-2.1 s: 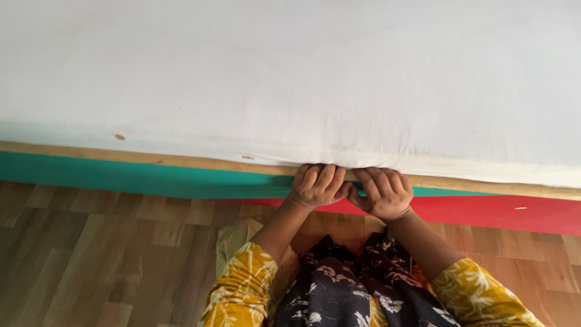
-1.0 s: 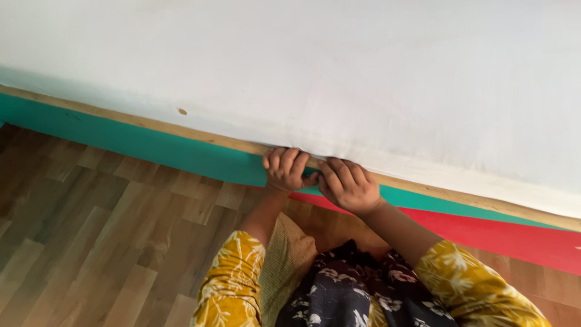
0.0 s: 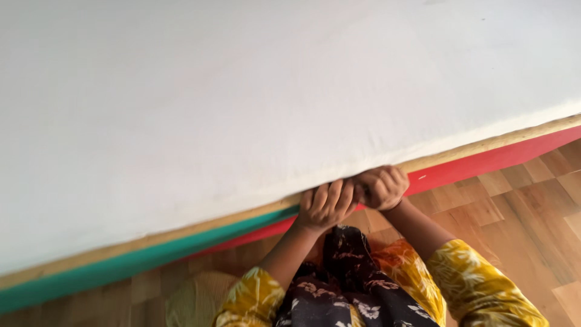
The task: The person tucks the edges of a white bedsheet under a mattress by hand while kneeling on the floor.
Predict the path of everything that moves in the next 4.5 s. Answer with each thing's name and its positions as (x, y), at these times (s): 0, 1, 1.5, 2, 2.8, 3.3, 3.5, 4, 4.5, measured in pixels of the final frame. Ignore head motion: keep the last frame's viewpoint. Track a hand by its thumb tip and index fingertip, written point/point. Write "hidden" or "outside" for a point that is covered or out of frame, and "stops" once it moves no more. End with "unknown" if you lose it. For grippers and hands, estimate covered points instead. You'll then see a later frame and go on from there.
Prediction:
white bedsheet: (254, 100) (304, 78) (344, 58) (340, 59) (387, 50) (401, 48) (401, 39) (305, 62) (275, 95)
left hand: (362, 195)/(348, 177) (454, 168)/(464, 148) (479, 153)/(474, 139) (459, 173)/(484, 154) (508, 140)/(532, 123) (414, 184)/(416, 162) (412, 183)/(412, 170) (409, 183)/(418, 162) (305, 202)/(298, 189)
right hand: (355, 181)/(361, 175) (473, 152)/(483, 137) (470, 144)/(480, 138) (500, 161)/(504, 134) (548, 135)/(574, 111) (413, 171)/(416, 158) (411, 171)/(417, 153) (407, 161)/(414, 155) (314, 201)/(311, 189)

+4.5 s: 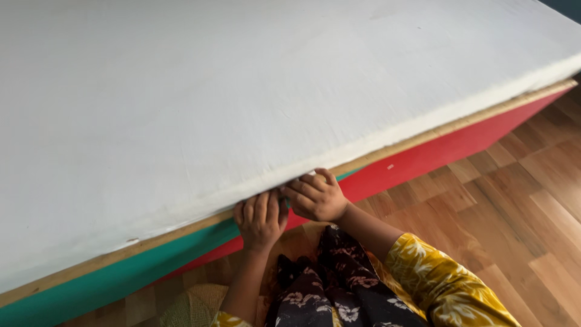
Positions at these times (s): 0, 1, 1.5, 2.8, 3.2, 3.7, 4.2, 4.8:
white bedsheet: (245, 104) (188, 136) (107, 133) (77, 165) (137, 155) (210, 115) (238, 107) (250, 100)
left hand: (283, 200)/(275, 189) (238, 221)/(229, 209) (189, 231)/(175, 218) (119, 256)/(99, 249) (106, 254)/(87, 248) (265, 205)/(246, 195) (255, 198)/(247, 188) (379, 171)/(372, 151)
right hand: (290, 199)/(286, 187) (253, 227)/(243, 213) (189, 231)/(184, 222) (119, 265)/(109, 247) (171, 253)/(145, 245) (270, 211)/(268, 190) (262, 203)/(265, 187) (410, 146)/(412, 138)

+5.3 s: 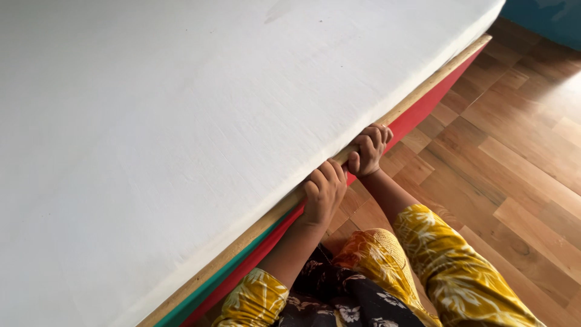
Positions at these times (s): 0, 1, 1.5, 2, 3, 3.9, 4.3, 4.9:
white bedsheet: (191, 118) (216, 82) (262, 49) (282, 48) (271, 36) (242, 41) (202, 89) (157, 94)
left hand: (339, 161)/(319, 163) (378, 126)/(378, 111) (380, 118)/(379, 109) (387, 142)/(403, 117) (392, 142)/(399, 117) (358, 166)/(349, 158) (328, 201)/(321, 181) (295, 212)/(287, 194)
right hand: (351, 152)/(354, 139) (407, 98)/(413, 86) (410, 99)/(415, 85) (438, 81)/(436, 69) (423, 87)/(431, 74) (343, 153)/(346, 150) (341, 152)/(342, 148) (291, 200)/(292, 192)

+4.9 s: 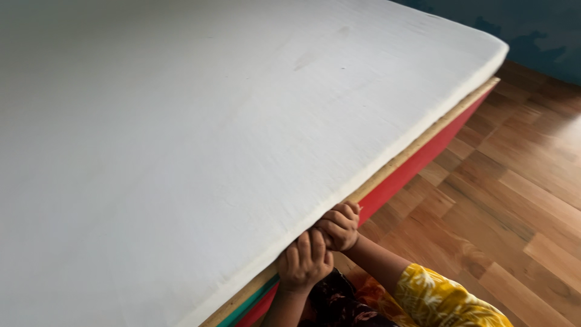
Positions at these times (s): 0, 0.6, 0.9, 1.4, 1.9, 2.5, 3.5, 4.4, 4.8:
white bedsheet: (200, 132) (194, 188) (200, 165) (246, 126) (240, 147) (260, 133) (227, 154) (173, 214) (166, 222)
left hand: (320, 240)/(312, 222) (319, 245)/(309, 228) (369, 212)/(372, 190) (407, 146)/(401, 138) (391, 184)/(403, 158) (435, 130)/(425, 126) (353, 210)/(348, 197) (303, 271)/(296, 252) (246, 292)/(232, 286)
right hand: (314, 228)/(315, 221) (316, 228)/(315, 218) (393, 169)/(397, 152) (410, 158)/(412, 139) (402, 166)/(412, 132) (441, 137)/(443, 117) (347, 203)/(346, 194) (320, 238)/(315, 222) (251, 277)/(253, 270)

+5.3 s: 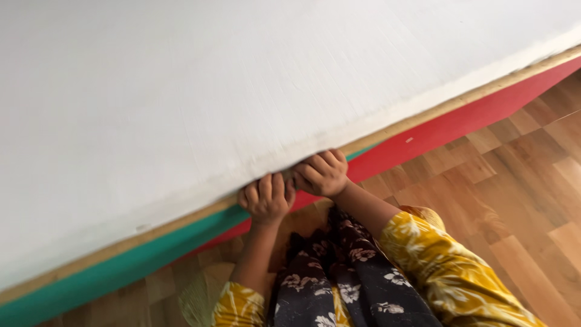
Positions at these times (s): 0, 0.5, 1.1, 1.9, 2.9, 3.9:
white bedsheet: (227, 100) (235, 97) (297, 59) (306, 45) (318, 32) (287, 39)
left hand: (290, 178)/(276, 168) (360, 163)/(362, 142) (415, 131)/(391, 126) (469, 106)/(473, 88) (454, 123)/(487, 99) (467, 122)/(481, 97)
right hand: (293, 169)/(298, 165) (384, 147)/(383, 138) (431, 120)/(430, 120) (535, 67)/(532, 68) (545, 79)/(542, 59) (545, 75)/(553, 57)

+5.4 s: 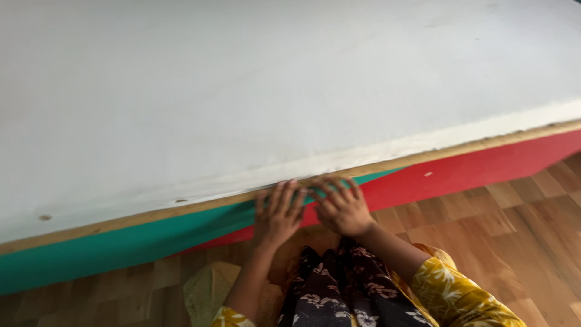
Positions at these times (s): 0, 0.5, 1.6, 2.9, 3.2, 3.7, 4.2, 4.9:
white bedsheet: (268, 95) (233, 96) (156, 121) (276, 83) (284, 80) (294, 88) (339, 54) (390, 51)
left hand: (306, 208)/(302, 188) (243, 197)/(222, 187) (197, 211)/(182, 202) (382, 175)/(372, 164) (380, 178)/(369, 168) (380, 201)/(383, 177) (462, 153)/(460, 141) (436, 175)/(459, 156)
right hand: (316, 204)/(313, 185) (243, 218)/(246, 193) (199, 217)/(191, 205) (394, 164)/(390, 167) (389, 165)/(388, 169) (386, 177)/(383, 166) (476, 148)/(479, 143) (477, 147)/(479, 139)

